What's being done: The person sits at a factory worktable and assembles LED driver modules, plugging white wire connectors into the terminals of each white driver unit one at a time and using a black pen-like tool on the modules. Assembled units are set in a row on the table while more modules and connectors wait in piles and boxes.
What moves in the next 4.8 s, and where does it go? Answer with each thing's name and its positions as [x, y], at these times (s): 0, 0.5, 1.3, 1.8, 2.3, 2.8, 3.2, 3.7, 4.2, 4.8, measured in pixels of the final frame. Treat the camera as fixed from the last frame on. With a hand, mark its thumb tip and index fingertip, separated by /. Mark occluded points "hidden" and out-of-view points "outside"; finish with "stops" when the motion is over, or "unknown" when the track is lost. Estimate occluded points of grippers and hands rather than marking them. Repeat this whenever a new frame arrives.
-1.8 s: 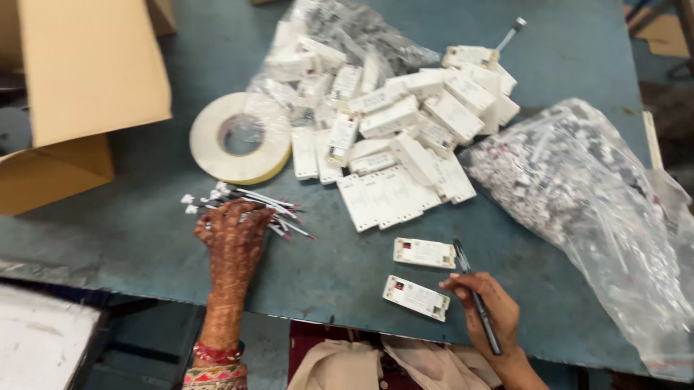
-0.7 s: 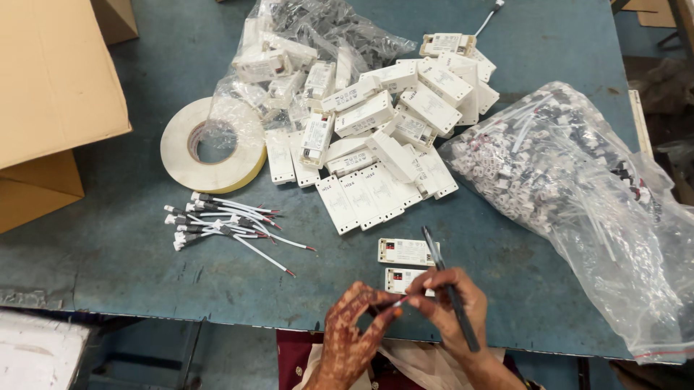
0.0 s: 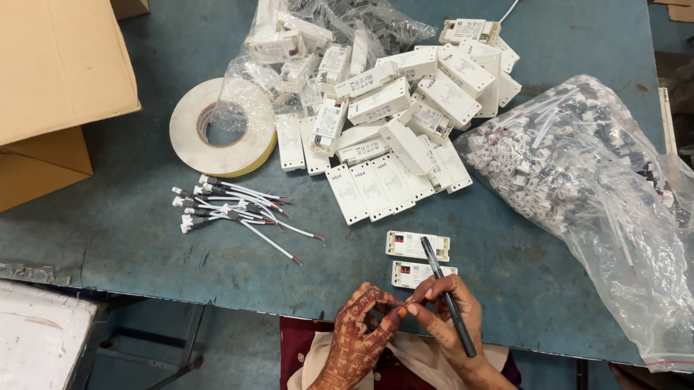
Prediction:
black pen-like tool: [449, 298] [437, 312] [447, 296] [415, 308] [391, 316] [391, 325] [380, 327] [379, 332] [385, 322] [346, 340]
white LED driver module: [424, 277] [424, 277] [400, 290] [387, 304] [379, 313] [372, 319] [361, 324] [306, 335] stops
white wire with connector: [390, 311] [355, 312] [325, 303] [318, 317] [309, 327] [305, 327] [303, 326] [296, 325] [284, 302] [281, 312]
left hand: [400, 312]/[394, 305] [373, 304]/[378, 292] [361, 289]/[355, 280] [354, 302]/[350, 294] [346, 311]/[345, 304] [343, 314]/[344, 305] [339, 313]/[340, 305] [335, 314]/[334, 304] [311, 328]/[321, 321] [301, 344]/[309, 341]
right hand: [414, 308]/[431, 297] [398, 314]/[418, 310] [426, 295]/[445, 275] [404, 309]/[461, 306] [387, 320]/[423, 321] [385, 324]/[422, 331] [375, 327]/[409, 334] [372, 332]/[411, 341] [374, 328]/[427, 290] [337, 344]/[379, 277]

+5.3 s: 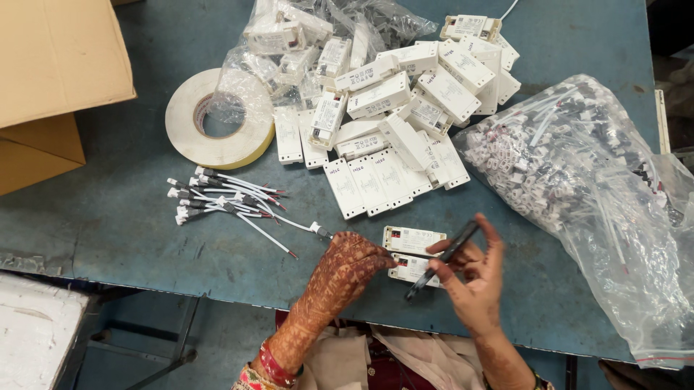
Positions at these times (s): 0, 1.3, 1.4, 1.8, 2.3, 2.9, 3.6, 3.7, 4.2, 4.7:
black pen-like tool: [442, 259] [450, 260] [450, 259] [429, 261] [419, 258] [413, 269] [415, 278] [416, 279] [423, 285] [432, 285]
right hand: [434, 264]/[477, 217] [437, 265]/[497, 243] [435, 265]/[494, 244] [417, 269]/[461, 258] [406, 266]/[438, 254] [404, 270]/[425, 268] [407, 277]/[439, 279] [407, 278]/[440, 279] [416, 285]/[451, 292] [421, 284]/[456, 290]

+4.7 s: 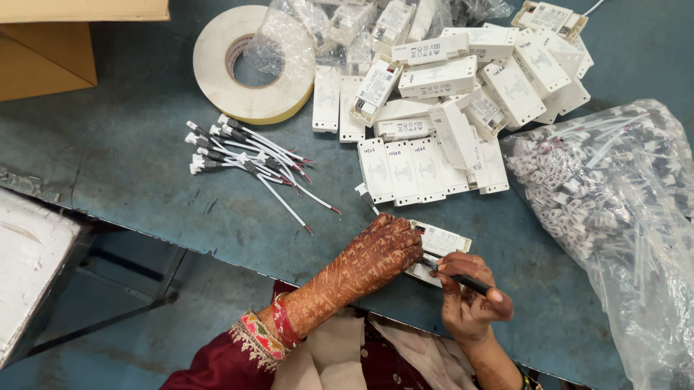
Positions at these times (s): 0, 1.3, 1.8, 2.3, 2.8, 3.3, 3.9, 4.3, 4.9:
black pen-like tool: [455, 275] [461, 284] [466, 298] [464, 303] [466, 304] [461, 301] [463, 292] stops
white wire with connector: [385, 226] [373, 241] [373, 247] [381, 254] stops
left hand: [404, 258]/[415, 250] [411, 259]/[411, 238] [402, 271]/[396, 253] [409, 278]/[404, 259] [412, 276]/[407, 260] [413, 278]/[408, 265] stops
right hand: [441, 272]/[484, 286] [448, 278]/[493, 299] [452, 291]/[495, 315] [451, 296]/[492, 318] [453, 295]/[495, 322] [447, 293]/[491, 316] [446, 286]/[492, 300] stops

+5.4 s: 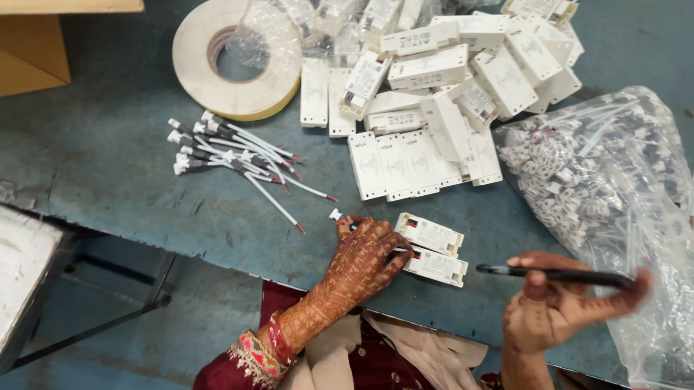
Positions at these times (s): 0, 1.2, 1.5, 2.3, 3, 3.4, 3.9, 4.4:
black pen-like tool: [555, 275] [470, 259] [473, 253] [445, 246] [447, 242] [455, 220] [498, 228] [428, 223]
white LED driver module: [435, 266] [413, 256] [408, 244] stops
white LED driver module: [429, 234] [429, 234] [429, 234] [429, 234] [429, 234] [429, 234] [429, 234] [418, 210]
white wire with connector: [373, 237] [346, 239] [339, 225] stops
white wire with connector: hidden hidden [280, 162] [378, 215] [382, 222] [390, 208] [348, 197] [350, 195]
left hand: [404, 259]/[405, 250] [364, 251]/[370, 243] [316, 199]/[318, 182] [399, 234]/[399, 221] [407, 228]/[404, 217] [411, 210]/[408, 200] [375, 204]/[377, 192] [374, 202]/[379, 194]
right hand: [535, 267]/[628, 274] [468, 241]/[472, 221] [468, 235]/[470, 218] [419, 230]/[419, 220] [425, 225]/[421, 224] [428, 206]/[425, 209] [494, 206]/[487, 203] [408, 227]/[409, 202]

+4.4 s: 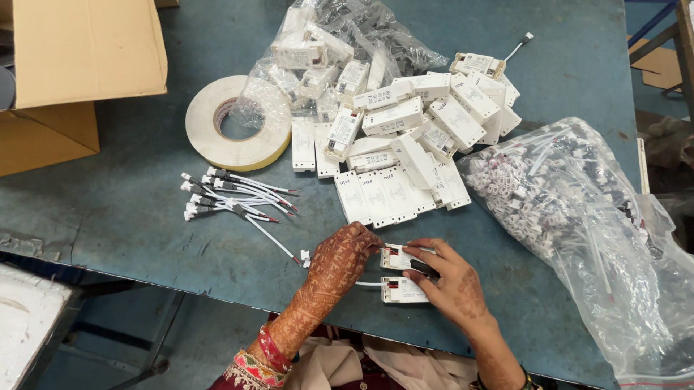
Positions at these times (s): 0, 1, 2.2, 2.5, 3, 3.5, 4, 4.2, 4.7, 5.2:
black pen-like tool: [425, 268] [424, 269] [423, 249] [423, 250] [424, 254] stops
left hand: [373, 251]/[377, 243] [373, 255]/[376, 249] [369, 258]/[379, 250] [372, 259]/[381, 250] [374, 259]/[381, 249] [375, 258]/[380, 251] [375, 260]/[380, 253] [379, 261]/[381, 251] [382, 263]/[383, 254] [377, 259]/[382, 252]
right hand: [407, 273]/[406, 249] [406, 277]/[406, 250] [462, 242]/[429, 263] [463, 244]/[430, 265] [464, 252]/[429, 268] stops

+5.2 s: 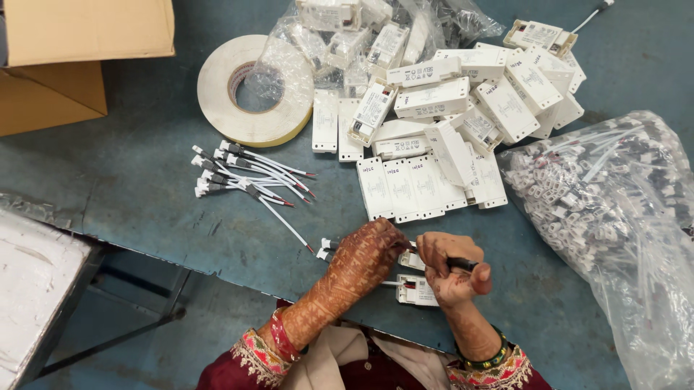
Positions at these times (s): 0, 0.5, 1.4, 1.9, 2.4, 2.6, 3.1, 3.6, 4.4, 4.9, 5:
black pen-like tool: [446, 259] [442, 258] [441, 261] [466, 257] [462, 252] [460, 256] [455, 259] [453, 267] stops
left hand: [395, 251]/[401, 243] [395, 246]/[400, 233] [394, 245]/[399, 229] [390, 251]/[395, 244] [397, 251]/[400, 243] [397, 249]/[400, 243] [398, 251]/[400, 244] [396, 255]/[403, 247] [396, 251]/[403, 242] stops
right hand: [493, 268]/[451, 272] [483, 266]/[445, 269] [482, 270]/[444, 274] [524, 262]/[468, 272] [531, 255]/[473, 268] [520, 260]/[466, 271] [505, 267]/[459, 275] [505, 274]/[458, 282] [498, 272]/[452, 276] stops

